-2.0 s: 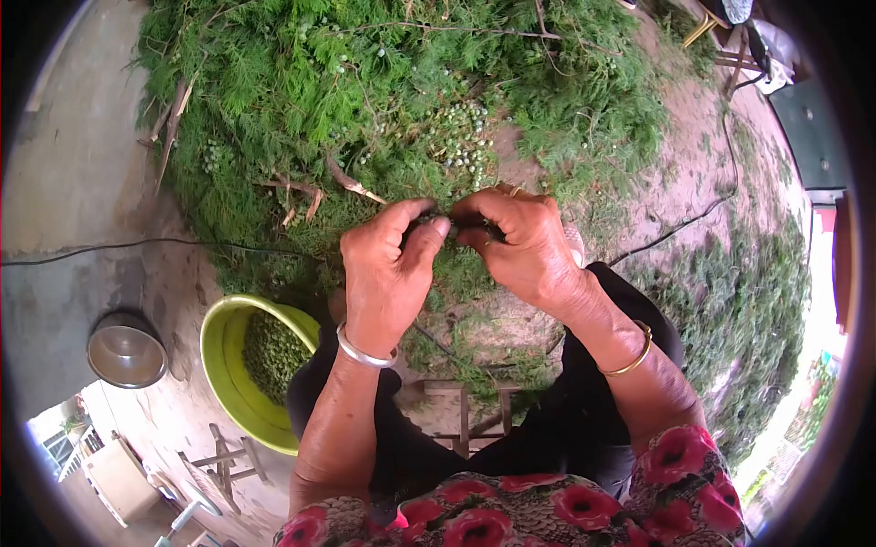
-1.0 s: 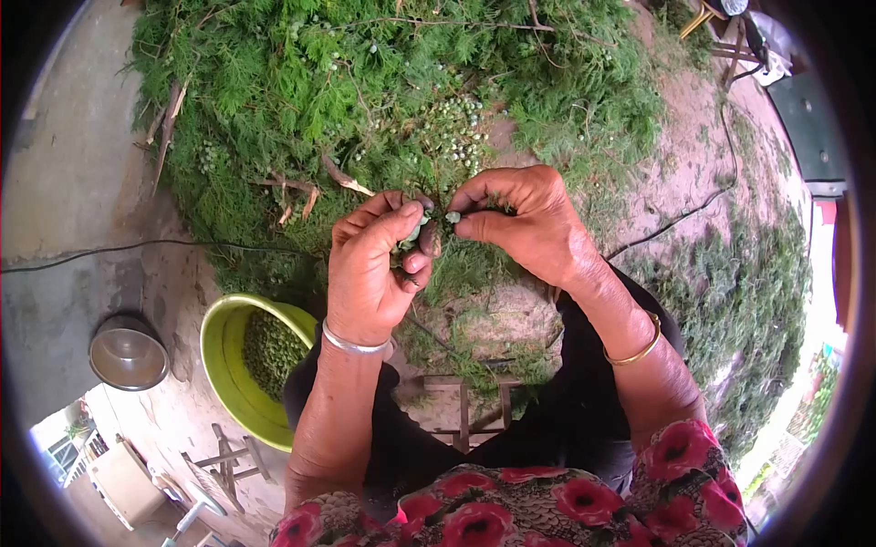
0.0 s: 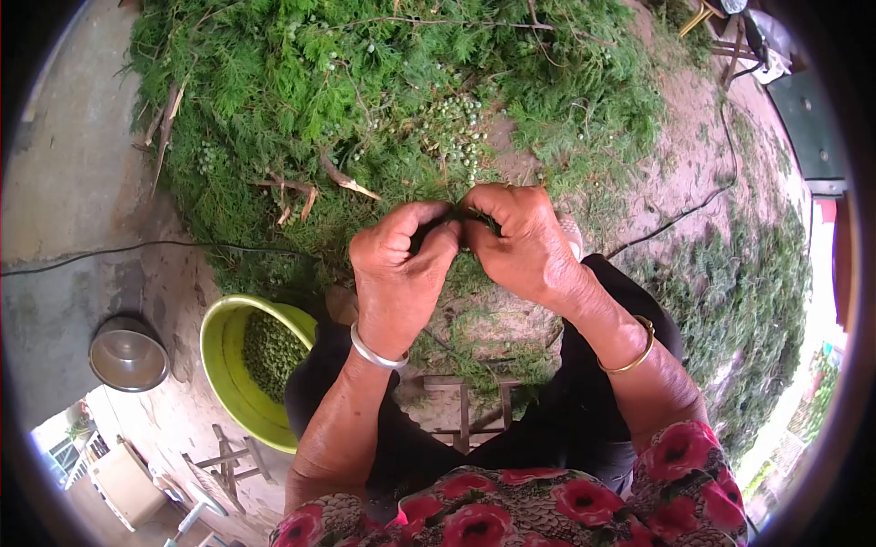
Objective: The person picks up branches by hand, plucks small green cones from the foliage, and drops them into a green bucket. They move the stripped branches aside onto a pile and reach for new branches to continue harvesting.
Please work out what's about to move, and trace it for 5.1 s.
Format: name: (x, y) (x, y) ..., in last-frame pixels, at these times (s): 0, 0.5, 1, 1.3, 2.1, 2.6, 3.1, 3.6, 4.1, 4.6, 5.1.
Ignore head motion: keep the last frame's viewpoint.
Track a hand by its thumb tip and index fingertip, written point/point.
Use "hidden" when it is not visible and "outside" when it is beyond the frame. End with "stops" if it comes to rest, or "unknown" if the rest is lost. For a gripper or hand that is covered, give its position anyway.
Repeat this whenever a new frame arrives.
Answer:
leafy cypress branch: hidden hidden (555, 166) (482, 316) outside (670, 386) hidden hidden hidden hidden hidden
leafy cypress branch: hidden hidden hidden hidden hidden hidden hidden (491, 244) (458, 245) (492, 413) (529, 523)
handful of small green cones: (333, 291) (267, 338) (223, 371) (211, 444) hidden hidden hidden hidden hidden hidden hidden
left hand: (445, 224)/(447, 212) (444, 229)/(441, 218) (212, 358)/(212, 343) (212, 459)/(200, 432) outside (308, 438)/(316, 440) (362, 340)/(369, 323) (509, 277)/(505, 255) (469, 277)/(467, 273) (510, 463)/(502, 465) outside
right hand: (472, 223)/(473, 219) (457, 208)/(466, 227) (581, 178)/(584, 206) (574, 336)/(567, 329) outside (753, 407)/(748, 405) (756, 372)/(755, 357) (470, 344)/(480, 321) (496, 312)/(508, 291) (517, 452)/(497, 414) (494, 537)/(531, 517)

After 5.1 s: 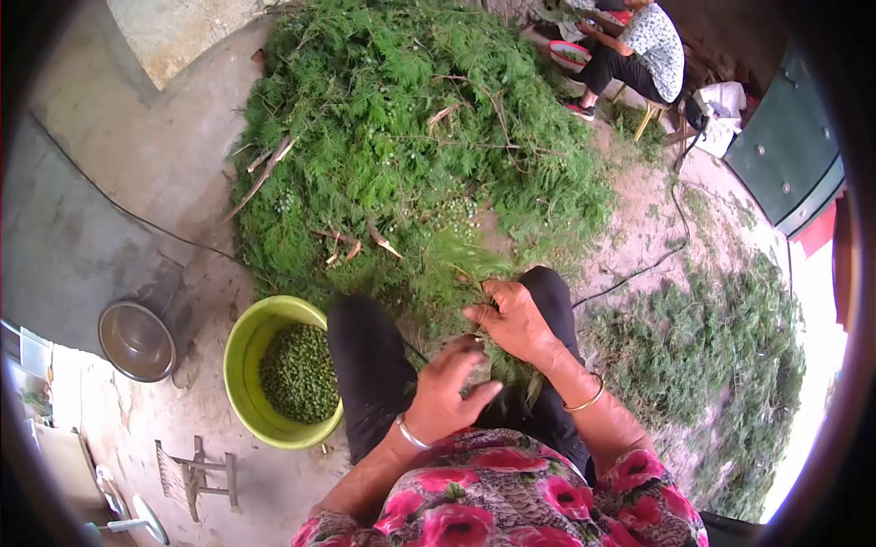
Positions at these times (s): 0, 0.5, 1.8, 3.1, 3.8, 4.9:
leafy cypress branch: (486, 301) (438, 359) (486, 380) (484, 380) (481, 386) (485, 395)
left hand: (491, 384)/(480, 357) (430, 376)/(429, 361) (378, 363)/(387, 357) (422, 364)/(427, 361) (442, 379)/(440, 376) (437, 379)/(441, 382)
right hand: (466, 313)/(487, 306) (455, 386)/(462, 365) (489, 400)/(514, 404) (491, 405)/(511, 407) (488, 411)/(511, 411) (490, 418)/(512, 416)

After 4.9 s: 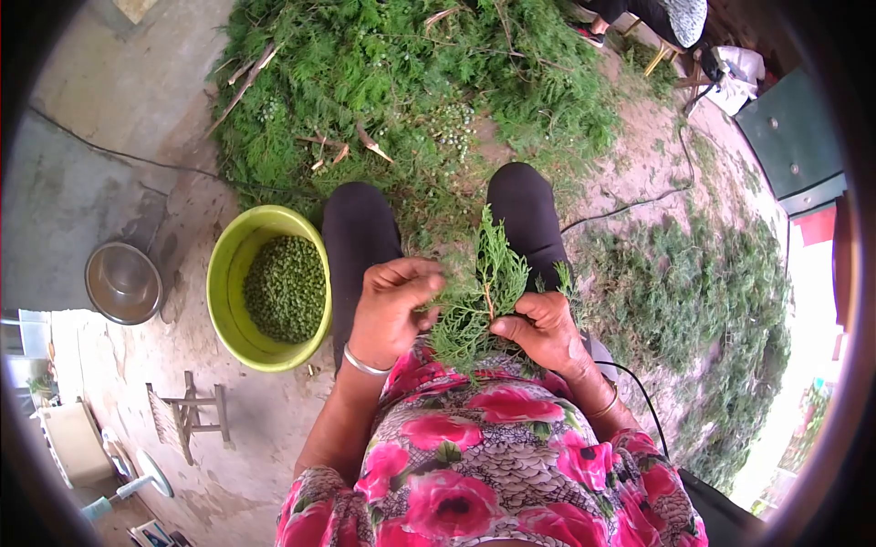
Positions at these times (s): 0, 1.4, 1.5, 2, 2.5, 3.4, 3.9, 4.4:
leafy cypress branch: (485, 298) (513, 310) (507, 309) (492, 197) hidden hidden hidden hidden
leafy cypress branch: hidden hidden hidden hidden hidden (427, 167) (420, 92) (457, 68)
left hand: (428, 273)/(432, 278) (431, 315)/(429, 308) (422, 303)/(417, 296) (356, 202)/(355, 202) (425, 192)/(414, 186) (439, 194)/(435, 189) (467, 135)/(459, 120) (444, 91)/(428, 74)
right hand: (490, 327)/(514, 326) (532, 291)/(547, 257) (546, 298)/(566, 265) (562, 229)/(558, 223) (670, 173)/(667, 168) (494, 85)/(490, 93) (460, 86)/(467, 112) (459, 91)/(471, 94)

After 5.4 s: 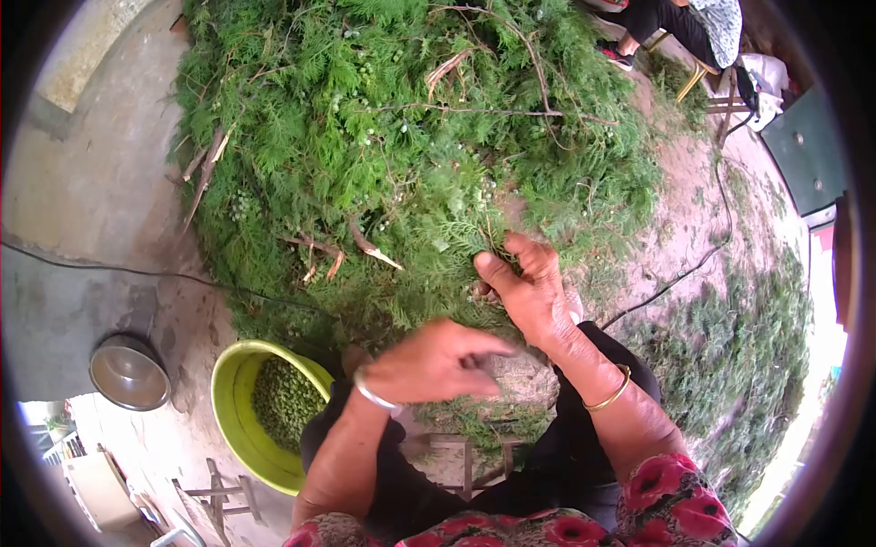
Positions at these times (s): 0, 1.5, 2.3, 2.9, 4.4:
leafy cypress branch: (468, 235) (443, 275) (433, 286) (439, 282) (498, 280)
left hand: (492, 366)/(501, 345) (393, 262)/(392, 263) (397, 263)/(387, 260) (373, 259)/(369, 251) (445, 282)/(427, 269)
right hand: (480, 255)/(497, 266) (467, 266)/(483, 273) (462, 276)/(475, 288) (476, 267)/(492, 277) (483, 285)/(461, 278)

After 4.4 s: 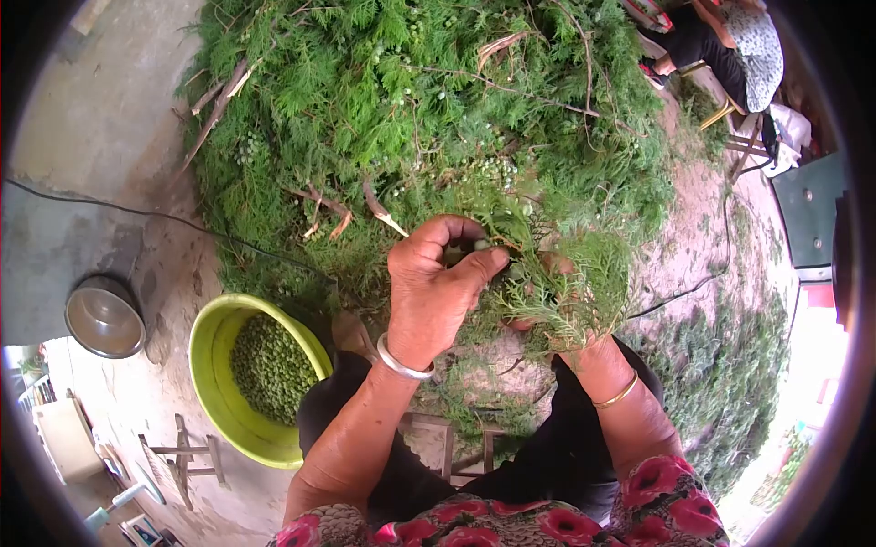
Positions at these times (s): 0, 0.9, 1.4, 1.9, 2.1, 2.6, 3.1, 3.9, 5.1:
leafy cypress branch: (547, 267) (565, 268) (559, 269) (494, 260) (518, 253) (526, 249) (499, 260) (516, 263) (541, 274)
handful of small green cones: (465, 250) (479, 262) (451, 253) hidden hidden hidden hidden (456, 266) hidden
left hand: (501, 259)/(482, 243) (468, 247)/(476, 242) (450, 241)/(459, 240) (468, 244)/(460, 224) (493, 272)/(482, 266) (529, 298)/(525, 287) (466, 243)/(464, 237) (462, 249)/(462, 241) (224, 377)/(196, 364)
right hand: (535, 269)/(506, 258) (583, 257)/(545, 280) (568, 257)/(539, 265) (502, 278)/(502, 267) (516, 255)/(509, 247) (520, 254)/(520, 250) (507, 269)/(520, 268) (524, 249)/(541, 271) (552, 297)/(559, 263)

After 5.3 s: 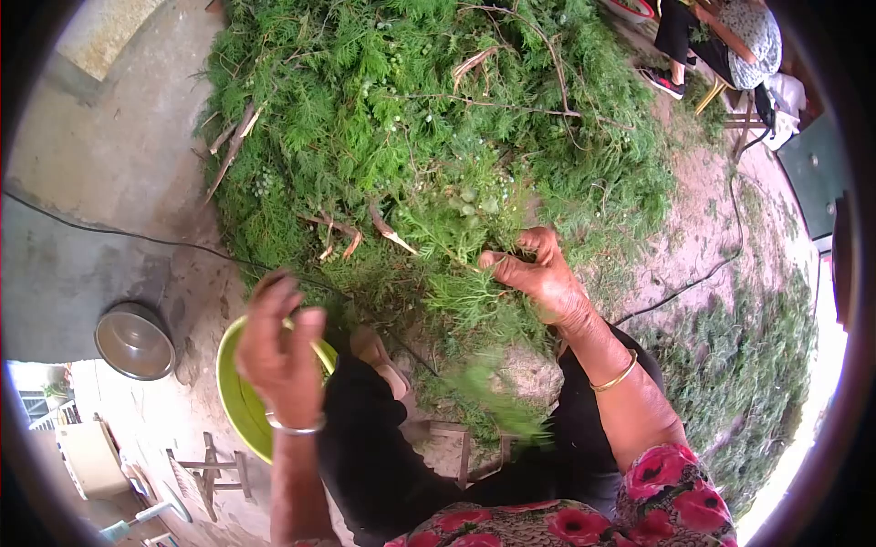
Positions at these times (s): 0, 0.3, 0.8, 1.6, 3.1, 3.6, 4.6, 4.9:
leafy cypress branch: (472, 253) (511, 215) (532, 228) (486, 295) (499, 295) (498, 289) (504, 293) (533, 252)
left hand: (310, 317)/(292, 291) (492, 261)/(487, 244) (524, 298)/(531, 253) (464, 235)/(447, 205) (385, 210)/(404, 210) (386, 214)/(393, 213) (432, 241)/(433, 251) (377, 220)/(390, 223)
right hand: (484, 254)/(490, 260) (498, 224)/(496, 237) (547, 190)/(520, 223) (476, 246)/(478, 274) (490, 241)/(495, 278) (492, 236)/(501, 278) (477, 248)/(485, 285) (519, 219)/(518, 266)

